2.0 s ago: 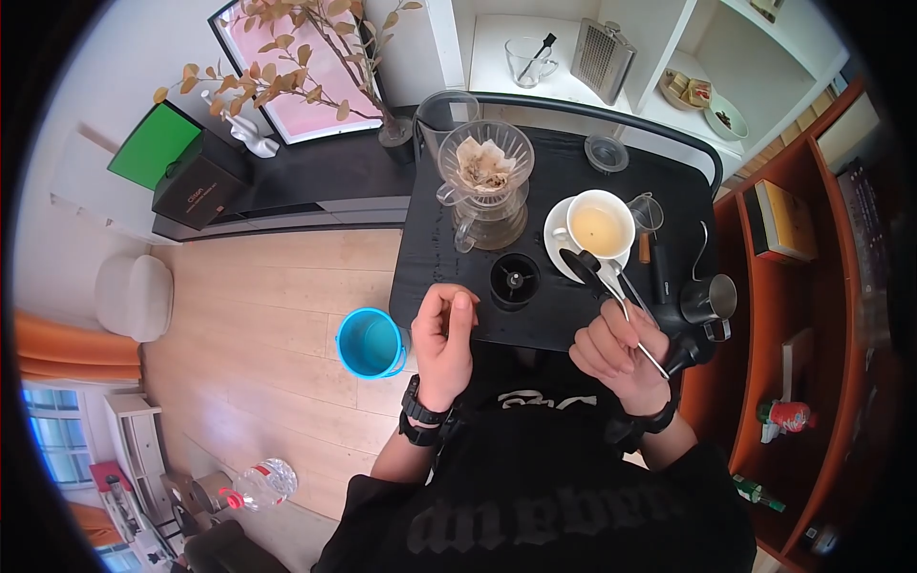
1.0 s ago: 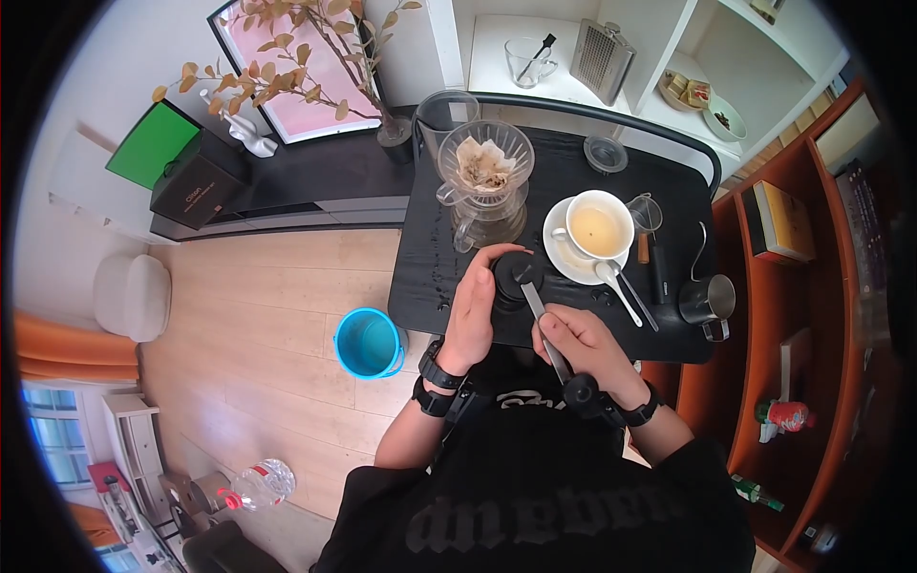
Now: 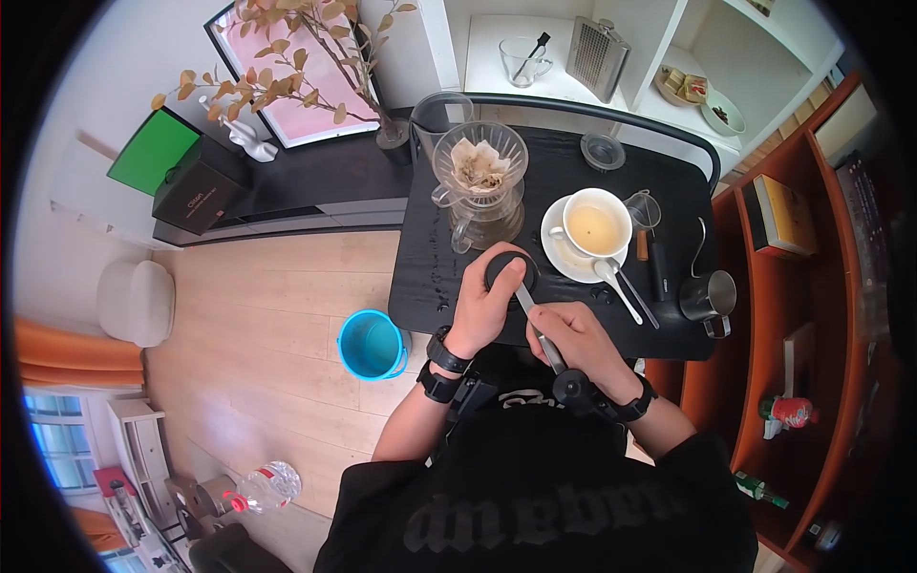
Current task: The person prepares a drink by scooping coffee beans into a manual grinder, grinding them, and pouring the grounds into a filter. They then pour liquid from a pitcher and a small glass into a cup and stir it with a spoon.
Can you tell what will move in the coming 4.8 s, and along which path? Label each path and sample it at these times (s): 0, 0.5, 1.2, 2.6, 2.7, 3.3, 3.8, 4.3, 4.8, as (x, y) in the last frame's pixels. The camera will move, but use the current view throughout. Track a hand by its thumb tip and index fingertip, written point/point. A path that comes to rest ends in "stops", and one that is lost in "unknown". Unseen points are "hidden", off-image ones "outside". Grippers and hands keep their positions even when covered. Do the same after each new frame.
black manual coffee grinder body: (509, 284) (513, 294) (527, 308) (522, 351) (515, 346) (555, 373) (506, 345) (515, 374) (533, 400)
grinder crank handle with lid and black knob: (537, 325) (552, 329) (590, 313) (587, 352) (587, 351) (615, 389) (573, 384) (597, 350) (607, 349)
left hand: (521, 262)/(528, 266) (526, 310)/(514, 266) (536, 330)/(509, 287) (540, 367)/(513, 327) (537, 365)/(509, 324) (564, 397)/(559, 349) (523, 368)/(498, 320) (525, 390)/(512, 339) (535, 409)/(530, 356)
right hand: (532, 308)/(541, 353) (541, 297)/(551, 352) (600, 337)/(588, 318) (591, 390)/(592, 360) (595, 392)/(593, 359) (596, 428)/(629, 414) (585, 445)/(598, 436) (614, 340)/(630, 330) (621, 326)/(638, 311)

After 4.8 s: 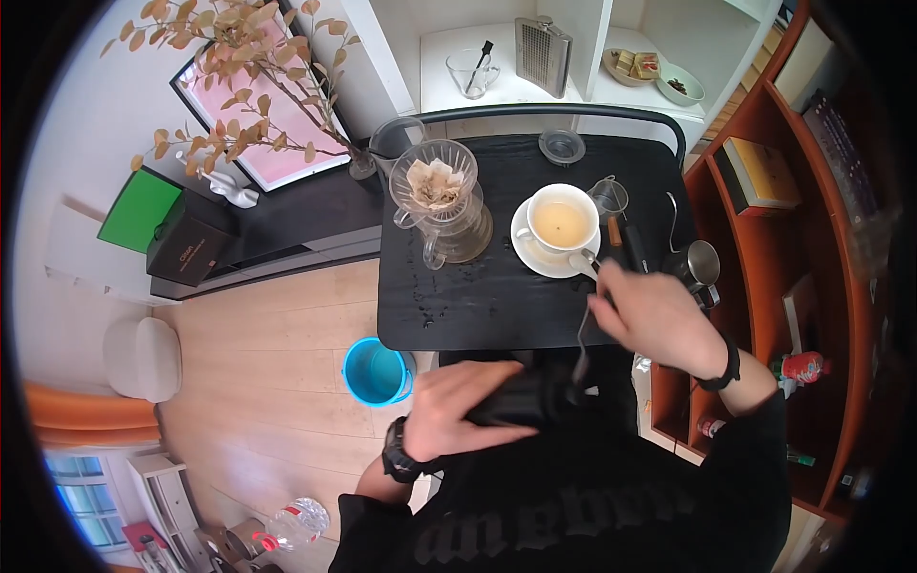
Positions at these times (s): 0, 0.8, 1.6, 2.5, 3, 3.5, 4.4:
black manual coffee grinder body: (516, 398) (521, 390) (555, 463) (553, 424) (540, 392) (545, 362) (537, 400)
grinder crank handle with lid and black knob: (583, 338) (567, 438) (614, 411) (612, 499) (615, 462) (621, 420) (580, 434)
left hand: (519, 408)/(504, 356) (520, 407)/(505, 366) (549, 483)/(556, 436) (560, 443)/(554, 399) (550, 414)/(531, 373) (550, 393)/(533, 347) (558, 411)/(548, 364)
right hand: (592, 313)/(609, 295) (577, 483)/(581, 448) (623, 378)/(640, 359) (607, 526)/(623, 496) (617, 519)/(625, 484) (623, 469)/(627, 432) (591, 433)/(595, 390)

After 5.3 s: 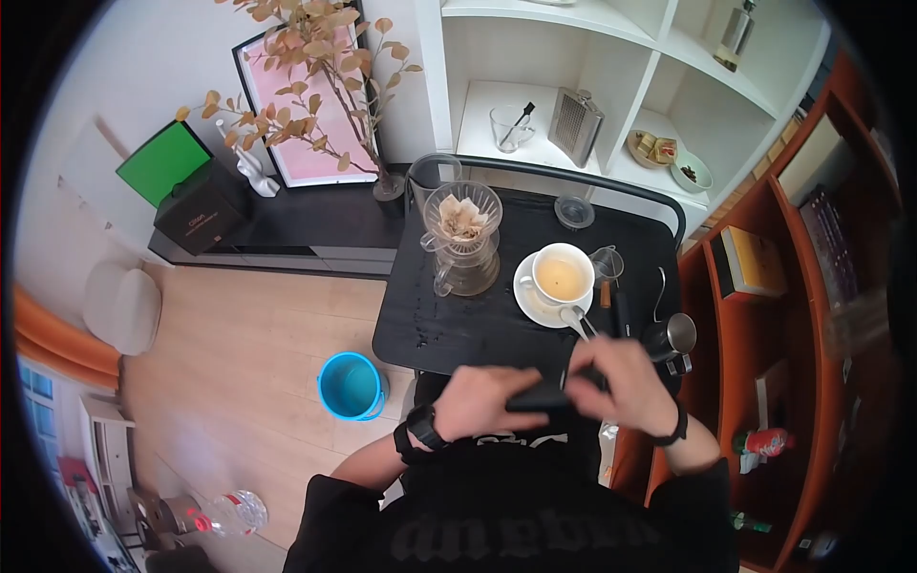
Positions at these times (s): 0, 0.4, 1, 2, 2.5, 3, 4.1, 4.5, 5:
black manual coffee grinder body: (534, 397) (523, 387) (497, 361) (540, 370) (586, 393) (683, 219) (655, 229) stops
grinder crank handle with lid and black knob: (569, 381) (564, 406) (540, 386) (528, 385) (555, 396) (680, 159) (641, 183) stops
left hand: (537, 414)/(534, 373) (529, 402)/(519, 360) (507, 380)/(494, 342) (539, 400)/(535, 347) (557, 417)/(565, 377) (462, 369)/(468, 344) (440, 280)/(409, 224) (484, 242)/(450, 173) (479, 238)/(445, 170)
right hand: (570, 375)/(581, 361) (560, 441)/(571, 416) (552, 429)/(564, 408) (548, 411)/(559, 338) (571, 416)/(573, 368) (693, 202)/(696, 205) (719, 273)/(717, 247) (694, 370)/(696, 331) (705, 362)/(700, 338)

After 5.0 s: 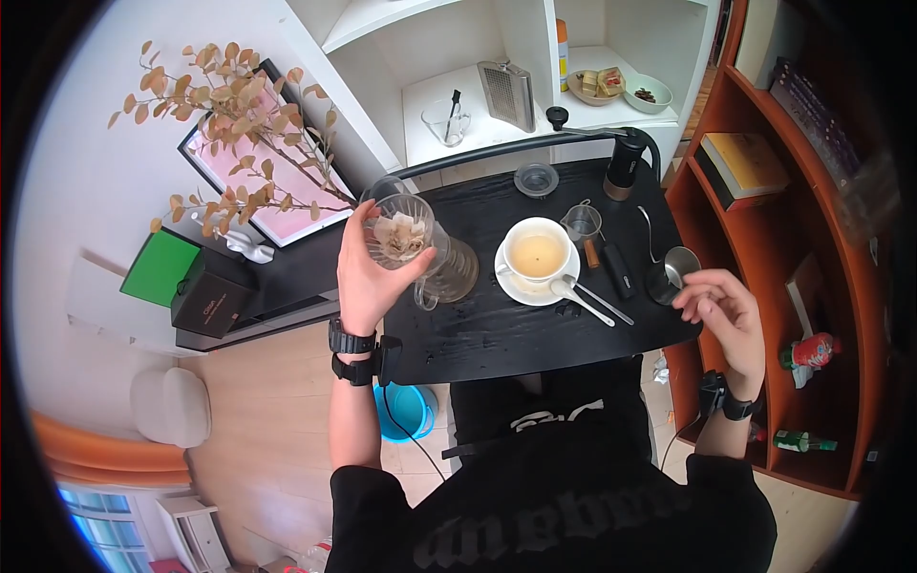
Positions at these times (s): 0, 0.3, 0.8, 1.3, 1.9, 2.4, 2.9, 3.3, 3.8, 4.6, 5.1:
steel gooseneck kettle: (671, 275) (671, 275) (670, 275) (602, 223) (462, 197) (467, 199) (605, 224) (688, 263) (673, 267) (662, 279) (662, 279)
right hand: (701, 303)/(688, 278) (713, 291)/(715, 274) (698, 288)/(695, 314) (643, 233)/(651, 256) (472, 180)/(520, 178) (478, 189)/(525, 186) (650, 239)/(649, 265) (706, 281)/(699, 297) (695, 283)/(687, 304) (555, 193)/(558, 173) (540, 209)/(533, 165)

